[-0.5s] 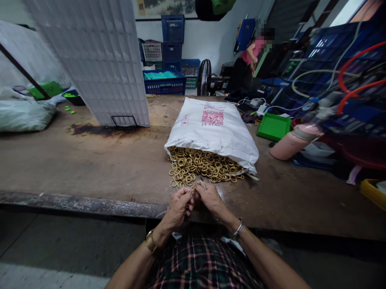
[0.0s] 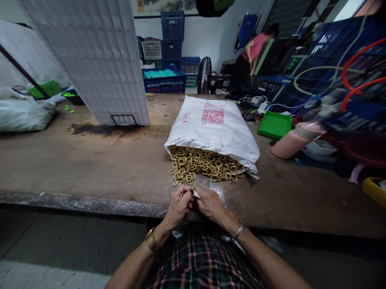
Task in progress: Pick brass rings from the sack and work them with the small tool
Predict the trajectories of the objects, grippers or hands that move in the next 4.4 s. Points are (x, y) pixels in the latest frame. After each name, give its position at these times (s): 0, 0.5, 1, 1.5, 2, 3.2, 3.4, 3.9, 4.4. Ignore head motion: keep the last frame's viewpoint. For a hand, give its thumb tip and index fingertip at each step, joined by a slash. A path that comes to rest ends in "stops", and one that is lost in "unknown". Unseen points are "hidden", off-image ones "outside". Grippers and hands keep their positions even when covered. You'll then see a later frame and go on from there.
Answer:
small white-handled knife: (195, 193) (199, 181) (192, 176) (201, 178) (199, 183) (195, 193) (194, 194) (190, 194) (193, 173)
bunch of brass rings: (186, 207) (186, 207) (179, 205) (179, 202) hidden hidden hidden (181, 208) (176, 205)
brass ring: hidden hidden hidden (190, 183) (187, 187) (190, 190) (190, 191) (185, 194) hidden
left hand: (193, 191)/(191, 195) (190, 192)/(190, 198) (184, 191)/(186, 193) (184, 186)/(183, 186) (186, 186)/(188, 189) (192, 191)/(190, 196) (191, 192)/(190, 197) (187, 194)/(185, 200) (179, 189)/(181, 195)
right hand: (201, 199)/(195, 197) (201, 185)/(199, 184) (192, 177)/(191, 177) (192, 180)/(192, 182) (190, 183)/(191, 189) (197, 198)/(191, 199) (198, 200)/(191, 198) (196, 197)/(190, 194) (194, 175)/(194, 173)

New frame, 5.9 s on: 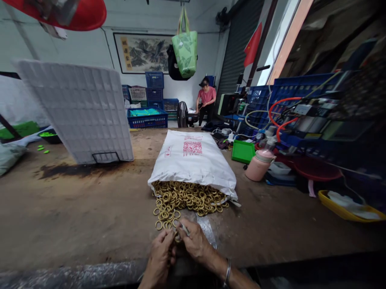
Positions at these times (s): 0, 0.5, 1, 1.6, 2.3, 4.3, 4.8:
left hand: (175, 228)/(175, 236) (181, 234)/(181, 239) (181, 232)/(182, 237) (179, 232)/(178, 240) (181, 240)/(178, 251) unknown
right hand: (178, 225)/(178, 233) (181, 225)/(182, 234) (181, 225)/(183, 234) (184, 227)/(186, 237) (188, 237)/(182, 235) (193, 234)/(185, 230) (193, 234)/(184, 230)

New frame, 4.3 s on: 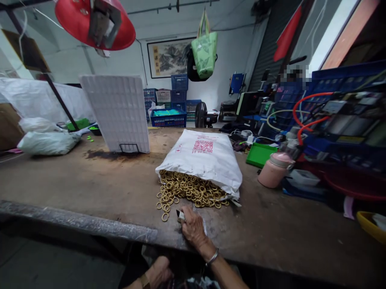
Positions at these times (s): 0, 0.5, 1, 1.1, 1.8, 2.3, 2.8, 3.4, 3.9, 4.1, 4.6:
small white-handled knife: (180, 215) (181, 217) (191, 210) (193, 208) (189, 214) (189, 215) (188, 215) (185, 223) (182, 224) (184, 212) (177, 199)
brass ring: hidden hidden (182, 210) (183, 211) (178, 221) (180, 219) (178, 220) (177, 220) (174, 219) (174, 222) (159, 225)
right hand: (187, 220)/(180, 215) (186, 220)/(180, 215) (187, 211)/(183, 210) (186, 211)/(183, 211) (181, 216)/(181, 220) (183, 217)/(184, 222) (181, 218)/(181, 222) (183, 224)/(181, 228) (185, 229)/(180, 227) (186, 217)/(184, 216) (177, 200)/(179, 199)

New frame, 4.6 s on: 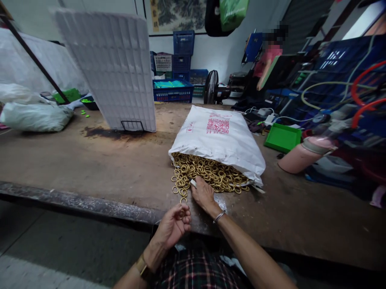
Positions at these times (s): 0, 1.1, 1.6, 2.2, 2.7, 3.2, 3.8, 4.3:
small white-handled knife: (193, 183) (202, 199) (203, 199) (204, 201) (205, 201) (205, 196) stops
right hand: (194, 184)/(195, 183) (196, 199)/(196, 197) (198, 200)/(195, 199) (195, 199)/(195, 205) (196, 198)/(196, 206) (196, 193)/(199, 201) (195, 194)/(194, 201) (197, 193)/(195, 201)

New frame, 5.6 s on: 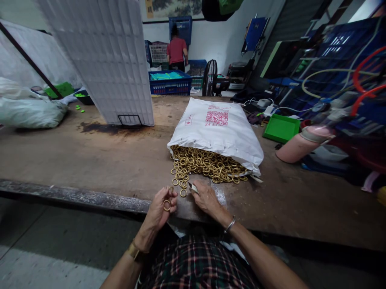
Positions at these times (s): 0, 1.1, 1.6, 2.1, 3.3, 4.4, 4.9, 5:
small white-handled knife: (193, 187) (194, 186) (196, 184) (197, 185) (195, 192) (188, 187) stops
brass ring: (183, 193) (184, 187) (188, 189) (189, 189) (192, 188) hidden hidden hidden
small bunch of brass rings: (166, 205) hidden hidden hidden hidden (160, 201) (164, 199) (166, 200)
left hand: (171, 186)/(171, 192) (182, 184)/(182, 188) (190, 188)/(189, 195) unknown
right hand: (194, 189)/(192, 189) (186, 184)/(188, 192) (188, 184)/(191, 192) (189, 185)/(191, 192) (200, 198)/(193, 197) (188, 190)/(187, 189) (189, 196)/(184, 188) (190, 194)/(186, 187)

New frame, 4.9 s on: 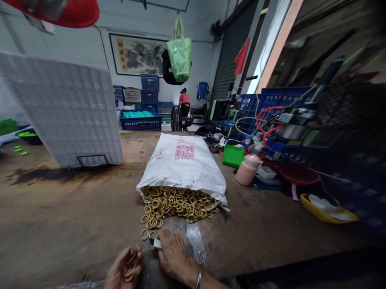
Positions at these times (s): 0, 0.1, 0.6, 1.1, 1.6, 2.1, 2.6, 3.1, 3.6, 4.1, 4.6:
small white-handled knife: (156, 243) (159, 239) (171, 234) (173, 238) (176, 237) (179, 230) (178, 229) (171, 246) (171, 245) (169, 247) (161, 220)
brass ring: (152, 238) (153, 237) (160, 241) (163, 247) (167, 246) (171, 241) (170, 240) (164, 244) (163, 247) (161, 252) hidden
small bunch of brass rings: (129, 271) (132, 271) hidden hidden hidden (165, 261) (162, 264) (160, 266) (159, 267) (157, 269) (142, 274)
left hand: (133, 251)/(132, 251) (138, 250)/(136, 250) (160, 244)/(160, 246) (163, 244)/(163, 252) (172, 244)/(170, 257) (172, 239)/(172, 245) (168, 242)/(169, 248) (164, 241)/(164, 250) (164, 242)/(164, 253) (161, 249)/(160, 259) (146, 244)/(149, 252)
right hand: (163, 252)/(157, 241) (164, 249)/(159, 239) (166, 238)/(165, 238) (168, 241)/(168, 244) (170, 237)/(171, 247) (172, 231)/(173, 241) (170, 232)/(171, 243) (176, 252)/(170, 253) (179, 254)/(171, 252) (176, 252)/(167, 249) (162, 222)/(163, 220)

